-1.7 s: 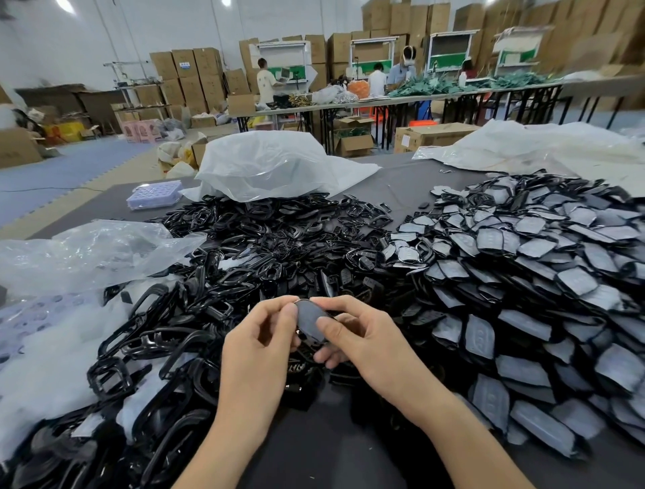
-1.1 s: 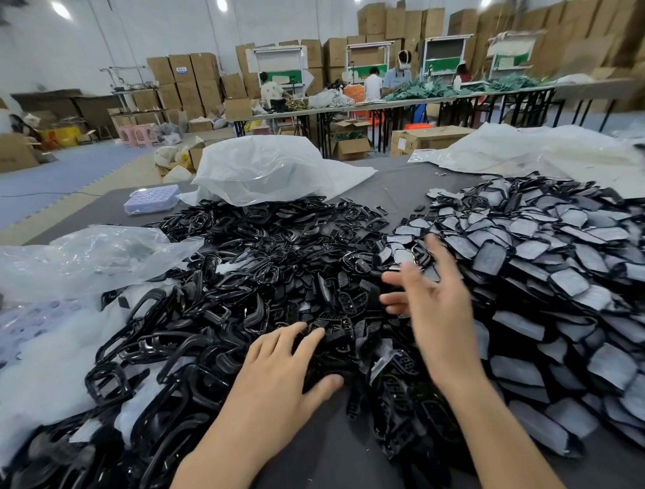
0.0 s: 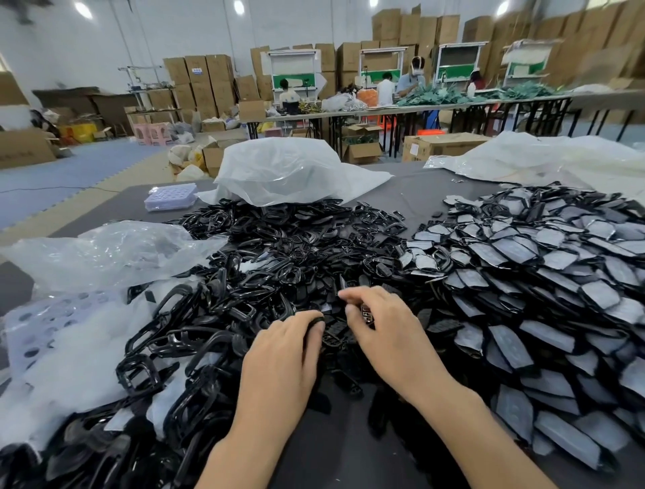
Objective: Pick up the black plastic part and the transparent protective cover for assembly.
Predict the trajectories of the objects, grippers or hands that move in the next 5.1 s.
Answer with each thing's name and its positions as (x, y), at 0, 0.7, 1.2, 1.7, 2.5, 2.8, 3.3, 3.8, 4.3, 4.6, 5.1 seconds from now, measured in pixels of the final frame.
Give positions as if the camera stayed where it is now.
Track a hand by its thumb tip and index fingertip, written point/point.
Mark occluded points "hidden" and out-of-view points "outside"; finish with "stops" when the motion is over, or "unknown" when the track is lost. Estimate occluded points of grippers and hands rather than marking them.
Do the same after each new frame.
black plastic frame: hidden (324, 271) (379, 301) (345, 309) (338, 323) (388, 287) (386, 284) (371, 289) (346, 305) (357, 296) (353, 298)
black plastic insert: (315, 325) (272, 299) (295, 306) (321, 308) (332, 324) hidden hidden hidden hidden hidden hidden
transparent protective cover: hidden hidden hidden hidden hidden hidden hidden (340, 318) (336, 328) (357, 319) (333, 324)
left hand: (323, 326)/(321, 317) (273, 301)/(277, 278) (295, 309)/(293, 295) (315, 312)/(315, 292) (327, 323)/(335, 311) (326, 308)/(332, 300) (324, 300)/(322, 291) (321, 306)/(333, 299) (318, 317)/(328, 310) (305, 320)/(315, 309) (320, 321)/(325, 314)
right hand: (347, 306)/(335, 293) (326, 273)/(326, 284) (359, 305)/(359, 293) (365, 305)/(351, 293) (334, 325)/(329, 315) (396, 285)/(396, 278) (396, 283)/(397, 277) (377, 291)/(379, 283) (354, 306)/(348, 299) (369, 300)/(361, 290) (364, 300)/(358, 291)

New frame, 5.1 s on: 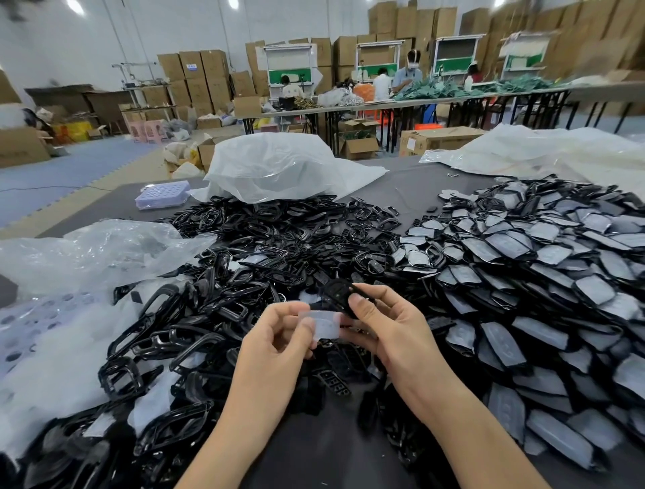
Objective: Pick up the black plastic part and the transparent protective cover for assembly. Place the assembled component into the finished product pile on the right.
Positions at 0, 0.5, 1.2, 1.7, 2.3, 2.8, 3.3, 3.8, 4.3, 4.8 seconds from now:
black plastic frame: (341, 296) (344, 298) (317, 319) (325, 317) (340, 336) (358, 323) (322, 327) hidden hidden hidden
transparent protective cover: (321, 324) (341, 337) (312, 320) (322, 318) (339, 337) (357, 324) (322, 328) hidden hidden hidden
left hand: (308, 321)/(312, 313) (323, 328)/(341, 319) (306, 317)/(304, 305) (310, 323)/(313, 317) (317, 328)/(336, 311) (355, 374)/(383, 348) (304, 319)/(313, 324) (344, 364)/(333, 329) (316, 361)/(311, 342) (319, 340)/(316, 328)
right hand: (352, 298)/(346, 289) (354, 302)/(353, 288) (330, 308)/(315, 300) (335, 307)/(323, 304) (327, 324)/(328, 326) (350, 307)/(363, 317) (324, 323)/(319, 314) (492, 204)/(539, 194) (334, 327)/(322, 314) (328, 329)/(322, 321)

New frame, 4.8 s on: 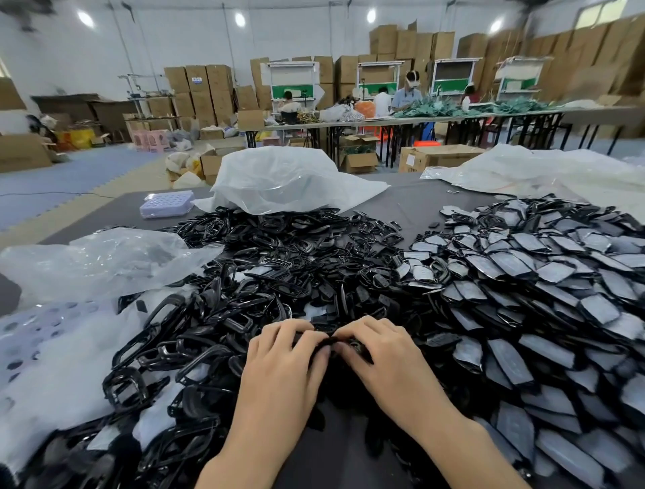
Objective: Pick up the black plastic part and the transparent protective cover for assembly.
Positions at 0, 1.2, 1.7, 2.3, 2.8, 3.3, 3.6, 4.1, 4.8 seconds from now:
black plastic frame: (343, 343) (376, 322) (336, 315) (332, 328) (364, 308) (349, 305) (354, 301) (356, 305) (327, 332)
black plastic insert: (322, 344) (302, 323) (329, 327) (328, 330) hidden hidden hidden hidden hidden
transparent protective cover: hidden hidden hidden hidden (281, 360) (322, 333) (326, 332) (347, 344) (320, 331)
left hand: (327, 354)/(323, 342) (292, 320)/(302, 301) (316, 328)/(315, 321) (313, 329)/(318, 311) (283, 358)/(290, 332) (313, 328)/(322, 318) (328, 330)/(336, 321) (330, 339)/(356, 334) (307, 327)/(306, 327)
right hand: (335, 342)/(329, 334) (365, 300)/(362, 290) (346, 309)/(325, 303) (330, 327)/(321, 314) (365, 305)/(363, 293) (354, 310)/(350, 295) (361, 306)/(354, 289) (357, 308)/(355, 294) (326, 330)/(321, 314)

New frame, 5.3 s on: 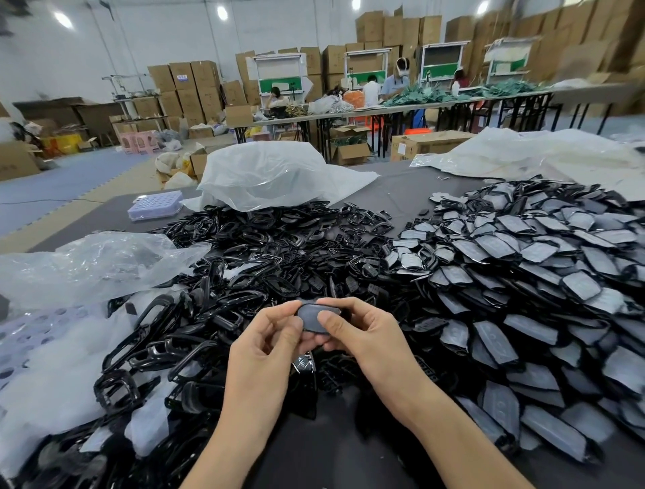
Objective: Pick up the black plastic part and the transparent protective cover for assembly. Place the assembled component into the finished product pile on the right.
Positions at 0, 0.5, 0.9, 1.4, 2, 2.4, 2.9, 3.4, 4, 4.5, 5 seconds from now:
black plastic frame: (319, 318) (317, 319) (321, 325) (345, 328) (328, 335) (309, 335) hidden hidden hidden hidden hidden
transparent protective cover: (317, 318) (316, 320) (320, 326) (345, 330) (329, 338) (308, 335) hidden hidden hidden hidden hidden
black plastic frame: hidden hidden hidden hidden hidden hidden hidden hidden (282, 293) (331, 315) (330, 312)
left hand: (297, 323)/(305, 309) (301, 324)/(307, 318) (308, 329)/(317, 327) (326, 345)/(343, 325) (312, 327)/(315, 312) (288, 318)/(301, 322) (342, 378)/(322, 341) (314, 357)/(302, 355) (312, 358)/(310, 353) (292, 318)/(301, 323) (295, 321)/(301, 306)
right hand: (318, 316)/(313, 305) (326, 311)/(314, 307) (316, 317)/(315, 315) (331, 314)/(351, 323) (315, 315)/(321, 325) (318, 334)/(305, 322) (440, 235)/(461, 212) (334, 304)/(326, 289) (281, 296)/(281, 286) (342, 310)/(330, 307) (340, 316)/(336, 289)

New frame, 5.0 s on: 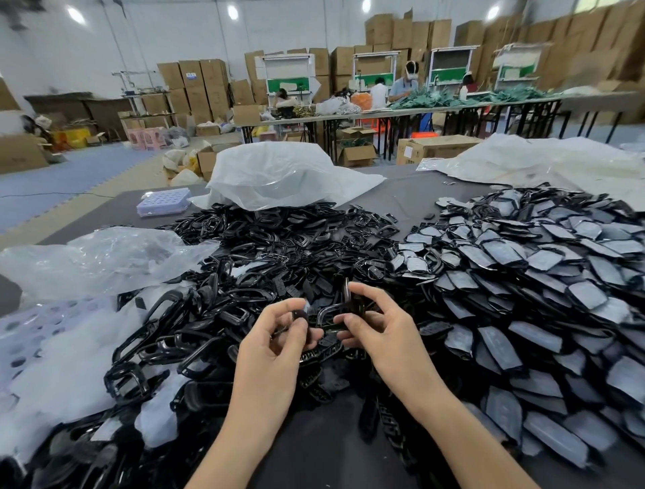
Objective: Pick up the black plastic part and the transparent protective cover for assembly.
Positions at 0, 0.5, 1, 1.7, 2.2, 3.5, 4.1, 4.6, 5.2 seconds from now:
black plastic frame: (338, 312) (318, 324) (323, 332) (363, 305) (366, 301) (332, 320) (331, 318) (347, 324) (340, 326)
black plastic insert: (300, 322) (314, 325) (321, 331) hidden hidden hidden hidden hidden hidden
transparent protective cover: hidden hidden hidden hidden (305, 296) (325, 320) (329, 319) (346, 324) (339, 326)
left hand: (303, 320)/(310, 305) (306, 322)/(301, 308) (313, 334)/(321, 321) (306, 302)/(305, 295) (297, 285)/(296, 291) (315, 321)/(311, 319) (315, 321)/(318, 309) (320, 325)/(337, 311) (318, 327)/(332, 317)
right hand: (347, 316)/(344, 289) (334, 318)/(319, 307) (328, 329)/(319, 318) (367, 303)/(368, 296) (370, 299)/(371, 291) (337, 315)/(331, 307) (332, 324)/(331, 305) (330, 323)/(327, 311) (333, 320)/(322, 313)

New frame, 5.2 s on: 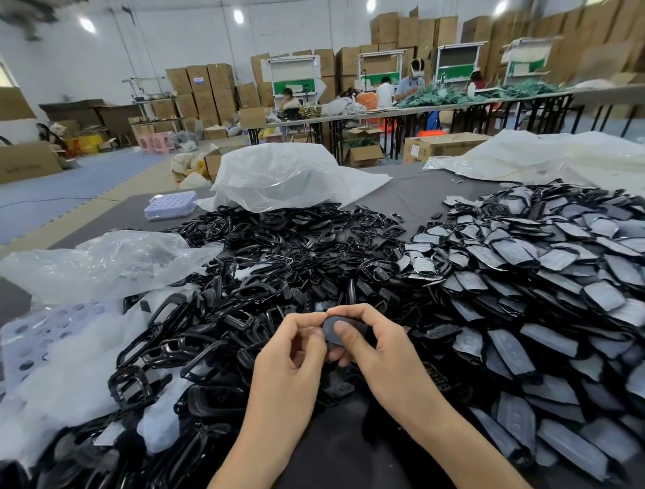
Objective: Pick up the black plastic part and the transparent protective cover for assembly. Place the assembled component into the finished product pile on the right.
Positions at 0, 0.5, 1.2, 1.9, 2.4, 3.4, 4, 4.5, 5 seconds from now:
black plastic frame: (344, 330) (339, 320) (355, 335) (365, 334) (332, 331) hidden hidden hidden hidden
transparent protective cover: (343, 330) (336, 321) (354, 336) (364, 334) (332, 331) hidden hidden hidden hidden
black plastic part: hidden hidden hidden hidden hidden hidden (345, 291) (367, 276) hidden
left hand: (321, 331)/(334, 320) (321, 327)/(324, 322) (336, 335)/(344, 324) (354, 367)/(380, 347) (312, 325)/(318, 326) (323, 360)/(320, 355) (298, 327)/(302, 308) (302, 333)/(304, 310) (303, 334)/(305, 310)
right hand: (336, 324)/(325, 316) (349, 311)/(334, 309) (339, 329)/(342, 328) (353, 316)/(370, 326) (338, 327)/(326, 314) (349, 311)/(338, 292) (344, 299)/(342, 270) (360, 278)/(362, 268) (408, 264)/(408, 258)

